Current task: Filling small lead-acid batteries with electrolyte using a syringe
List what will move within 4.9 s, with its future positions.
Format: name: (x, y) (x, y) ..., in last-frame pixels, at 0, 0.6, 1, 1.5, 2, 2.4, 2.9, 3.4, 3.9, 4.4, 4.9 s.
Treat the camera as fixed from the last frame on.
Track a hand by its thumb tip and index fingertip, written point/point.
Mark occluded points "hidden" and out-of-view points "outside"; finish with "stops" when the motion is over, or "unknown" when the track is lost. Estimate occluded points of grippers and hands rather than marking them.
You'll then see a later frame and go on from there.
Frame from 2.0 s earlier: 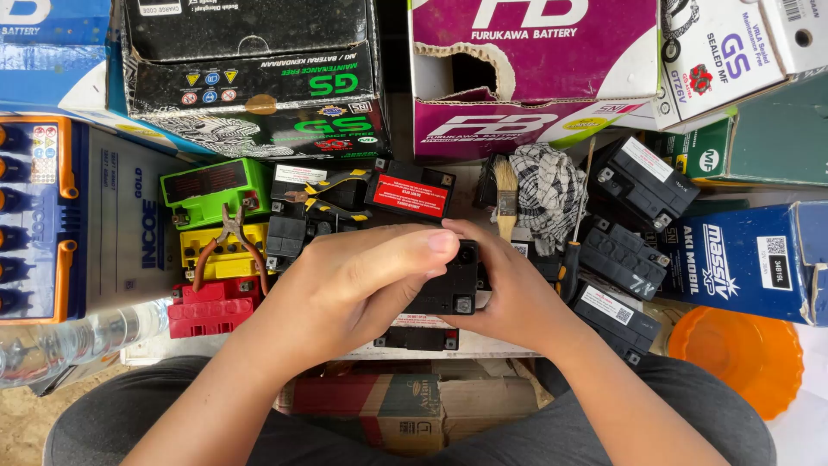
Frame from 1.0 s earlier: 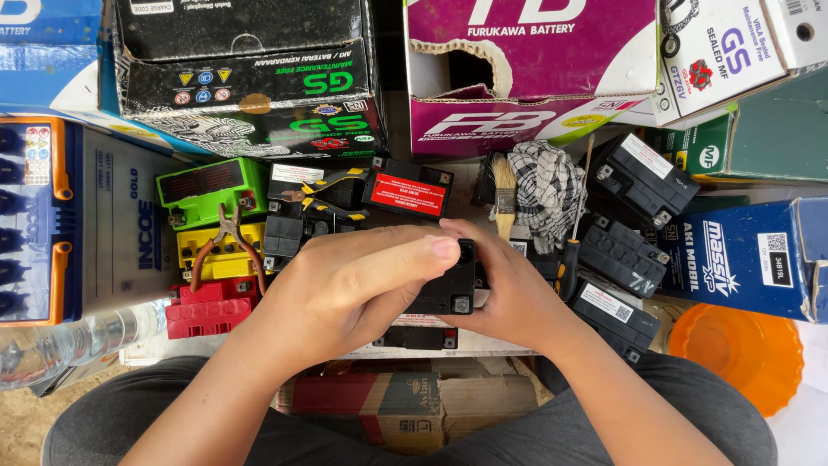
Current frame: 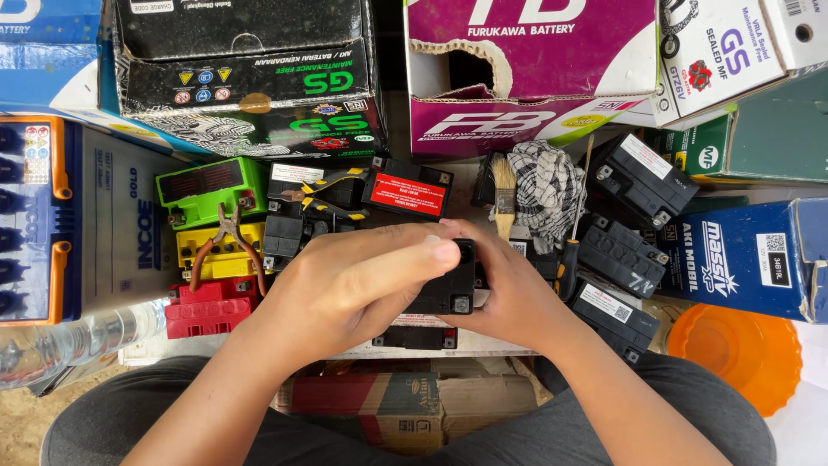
clear plastic syringe: (440, 252) (430, 246) (428, 245) (426, 245) (427, 246) (433, 263) (428, 280) (673, 355) (820, 405) (751, 366) (729, 338)
left hand: (421, 268)/(441, 250) (417, 266)/(435, 251) (422, 269)/(432, 255) (422, 268)/(431, 256) (424, 267)/(432, 258) (433, 266)/(434, 248) (443, 286)/(443, 260) (673, 402)/(691, 385) (817, 424)/outside (745, 373)/(750, 375) (716, 358)/(715, 350)
right hand: (433, 318)/(444, 228) (433, 318)/(441, 225) (431, 318)/(443, 224) (430, 320)/(441, 225) (430, 320)/(441, 225) (433, 318)/(444, 229) (441, 326)/(463, 212) (669, 347)/(673, 328) (799, 400)/(824, 378) (742, 374)/(762, 361) (696, 349)/(711, 333)

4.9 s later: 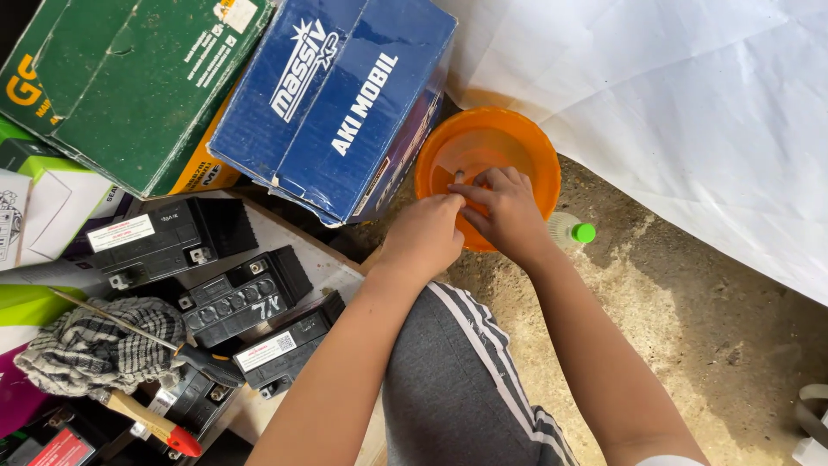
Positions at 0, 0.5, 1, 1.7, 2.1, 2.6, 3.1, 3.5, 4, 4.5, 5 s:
clear plastic syringe: (458, 185) (453, 187) (453, 193) (423, 225) (201, 462) outside outside outside outside outside outside
left hand: (450, 228)/(457, 210) (445, 233)/(453, 211) (446, 239)/(449, 231) (406, 270)/(419, 212) outside outside outside outside outside outside outside
right hand: (461, 212)/(453, 189) (457, 207)/(453, 188) (454, 204)/(454, 186) (423, 234)/(425, 214) outside/(227, 450) outside outside outside outside outside outside

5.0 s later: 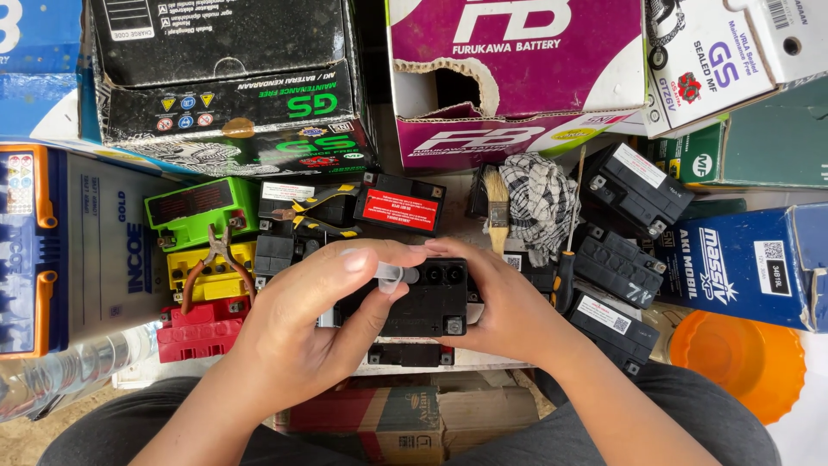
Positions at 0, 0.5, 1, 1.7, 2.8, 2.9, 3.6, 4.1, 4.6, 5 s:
clear plastic syringe: (392, 274) (395, 268) (408, 273) (418, 283) (414, 272) stops
left hand: (388, 290)/(371, 251) (397, 300)/(404, 278) (401, 309)/(412, 290) (407, 302)/(417, 278) (409, 300)/(414, 280) (406, 300)/(429, 289) (409, 303)/(417, 288) (407, 295)/(417, 282) (410, 298)/(417, 282) (409, 300)/(422, 289)

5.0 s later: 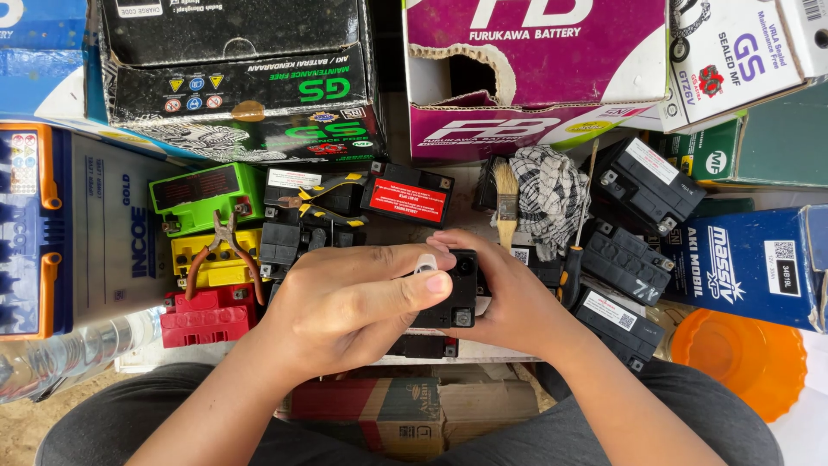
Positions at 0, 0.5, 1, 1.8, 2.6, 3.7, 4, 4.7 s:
clear plastic syringe: (426, 265) (430, 262) (414, 265) (400, 249) (433, 270) (447, 287) (445, 284) (449, 269)
left hand: (421, 291)/(437, 281) (422, 283)/(439, 273) (416, 273)/(418, 231) (412, 265)/(402, 213) (437, 283)/(442, 241) (439, 294)/(456, 265) (439, 291)/(456, 261) (437, 299)/(464, 282)
right hand: (434, 333)/(437, 239) (430, 334)/(433, 240) (433, 330)/(437, 244) (435, 324)/(435, 254) (436, 329)/(445, 256) (433, 320)/(432, 245) stops

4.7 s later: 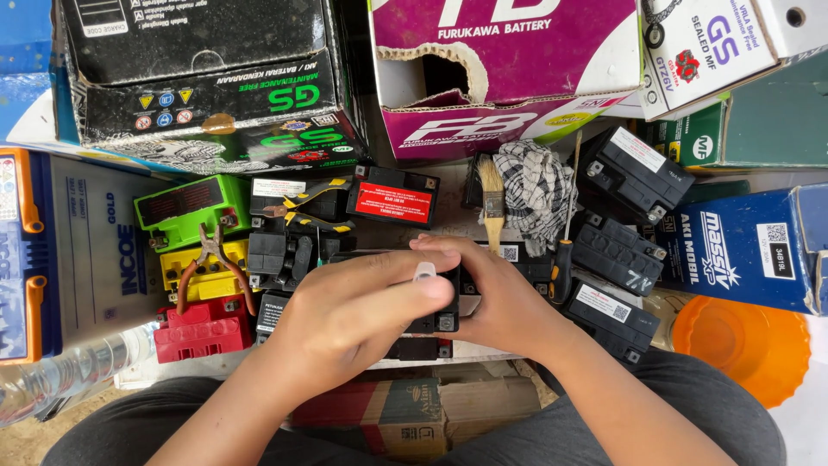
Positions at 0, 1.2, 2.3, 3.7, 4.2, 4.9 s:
clear plastic syringe: (424, 273) (426, 274) (420, 300) (816, 378) (747, 334) (730, 324)
left hand: (415, 303)/(439, 285) (426, 294)/(439, 282) (427, 317)/(415, 307) (793, 387)/(809, 389) (719, 348)/(718, 344) (725, 348)/(709, 340)
right hand: (421, 321)/(415, 247) (423, 328)/(418, 247) (420, 338)/(421, 246) (775, 384)/(807, 373) (716, 346)/(738, 335) (705, 341)/(719, 329)

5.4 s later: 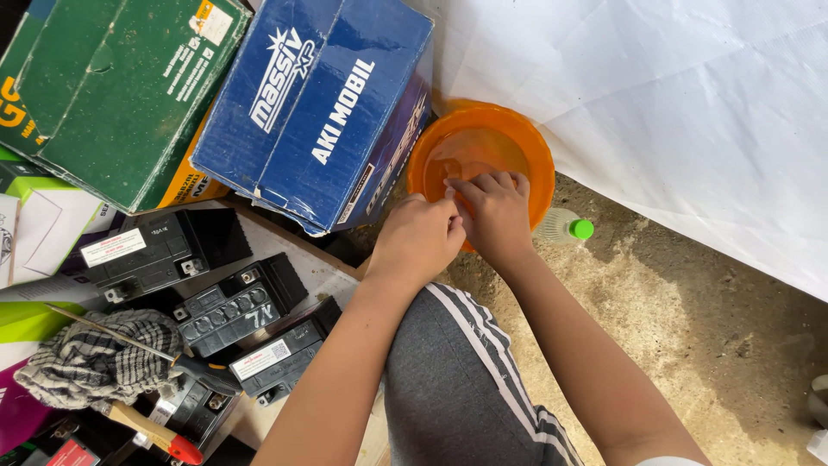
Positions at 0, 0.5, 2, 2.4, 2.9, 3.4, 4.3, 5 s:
clear plastic syringe: (449, 193) (448, 197) outside outside outside outside outside outside
left hand: (455, 218)/(446, 223) (444, 237)/(445, 223) outside outside outside outside outside outside
right hand: (455, 200)/(452, 183) (453, 202)/(455, 187) outside outside outside outside outside outside

